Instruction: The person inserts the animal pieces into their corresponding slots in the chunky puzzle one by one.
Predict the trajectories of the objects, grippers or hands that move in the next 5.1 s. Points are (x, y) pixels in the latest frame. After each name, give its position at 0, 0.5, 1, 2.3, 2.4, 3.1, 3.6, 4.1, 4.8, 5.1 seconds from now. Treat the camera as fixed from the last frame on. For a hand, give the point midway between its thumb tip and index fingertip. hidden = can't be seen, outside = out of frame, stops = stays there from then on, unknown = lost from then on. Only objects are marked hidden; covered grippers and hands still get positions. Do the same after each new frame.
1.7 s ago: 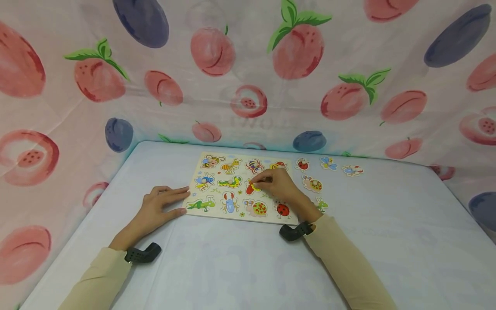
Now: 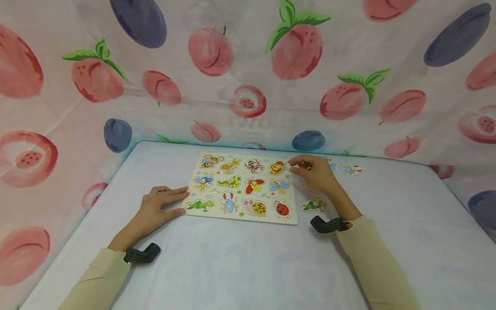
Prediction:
blue-winged dragonfly puzzle piece: (331, 162) hidden hidden (325, 162) (325, 161) (324, 161) (324, 161) (321, 158) (309, 159) (302, 160)
right hand: (291, 167) (311, 165) (325, 162) (328, 161) (328, 161) (329, 161) (329, 160) (326, 157) (314, 159) (307, 160)

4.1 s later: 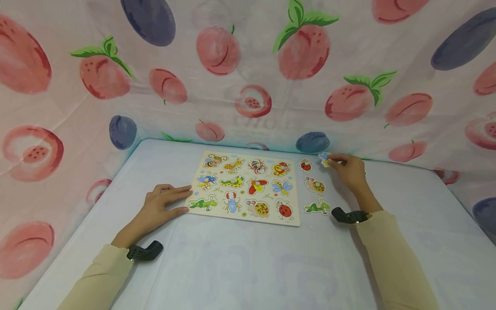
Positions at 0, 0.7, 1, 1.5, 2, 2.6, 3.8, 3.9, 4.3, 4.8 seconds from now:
blue-winged dragonfly puzzle piece: (325, 159) (313, 160) (307, 161) (301, 165) (292, 171) (286, 180) (281, 186) stops
right hand: (330, 159) (318, 161) (311, 162) (305, 165) (296, 172) (291, 179) (285, 186) stops

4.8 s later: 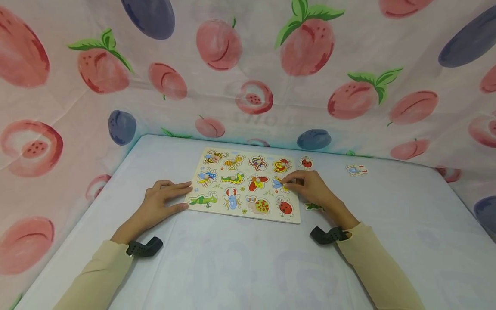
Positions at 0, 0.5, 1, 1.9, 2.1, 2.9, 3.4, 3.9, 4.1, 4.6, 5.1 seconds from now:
green grasshopper puzzle piece: (314, 206) (314, 206) (314, 206) (314, 206) (314, 206) (315, 205) (316, 206) (316, 205) (317, 205) (313, 199) (302, 194)
right hand: (285, 185) (285, 185) (285, 185) (304, 184) (310, 189) (319, 204) (319, 204) (320, 203) (320, 203) (317, 197) (305, 192)

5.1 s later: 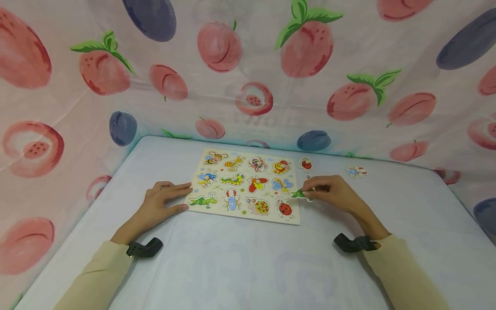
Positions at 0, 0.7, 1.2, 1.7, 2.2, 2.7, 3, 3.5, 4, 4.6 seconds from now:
green grasshopper puzzle piece: (301, 195) (281, 189) (265, 187) (250, 188) (231, 191) (213, 194) (206, 197) (201, 200) stops
right hand: (305, 193) (285, 188) (269, 186) (254, 186) (235, 189) (219, 192) (211, 194) (205, 197) stops

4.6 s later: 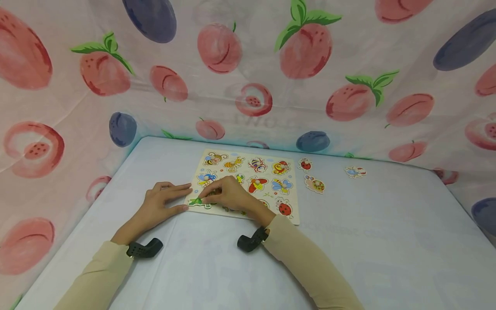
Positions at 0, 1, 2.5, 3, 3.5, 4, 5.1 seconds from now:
right hand: (203, 200) (202, 201) (233, 181) (262, 172) (291, 168) (313, 165) (352, 165)

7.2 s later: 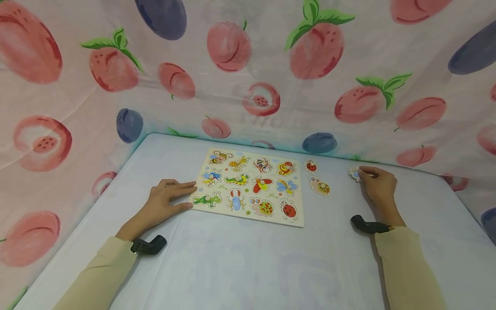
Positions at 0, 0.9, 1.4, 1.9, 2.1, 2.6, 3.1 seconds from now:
blue stag beetle puzzle piece: (357, 174) (337, 166) (322, 166) (308, 167) (302, 168) (287, 170) (271, 176)
right hand: (362, 169) (339, 162) (324, 163) (308, 166) (302, 167) (287, 170) (271, 174)

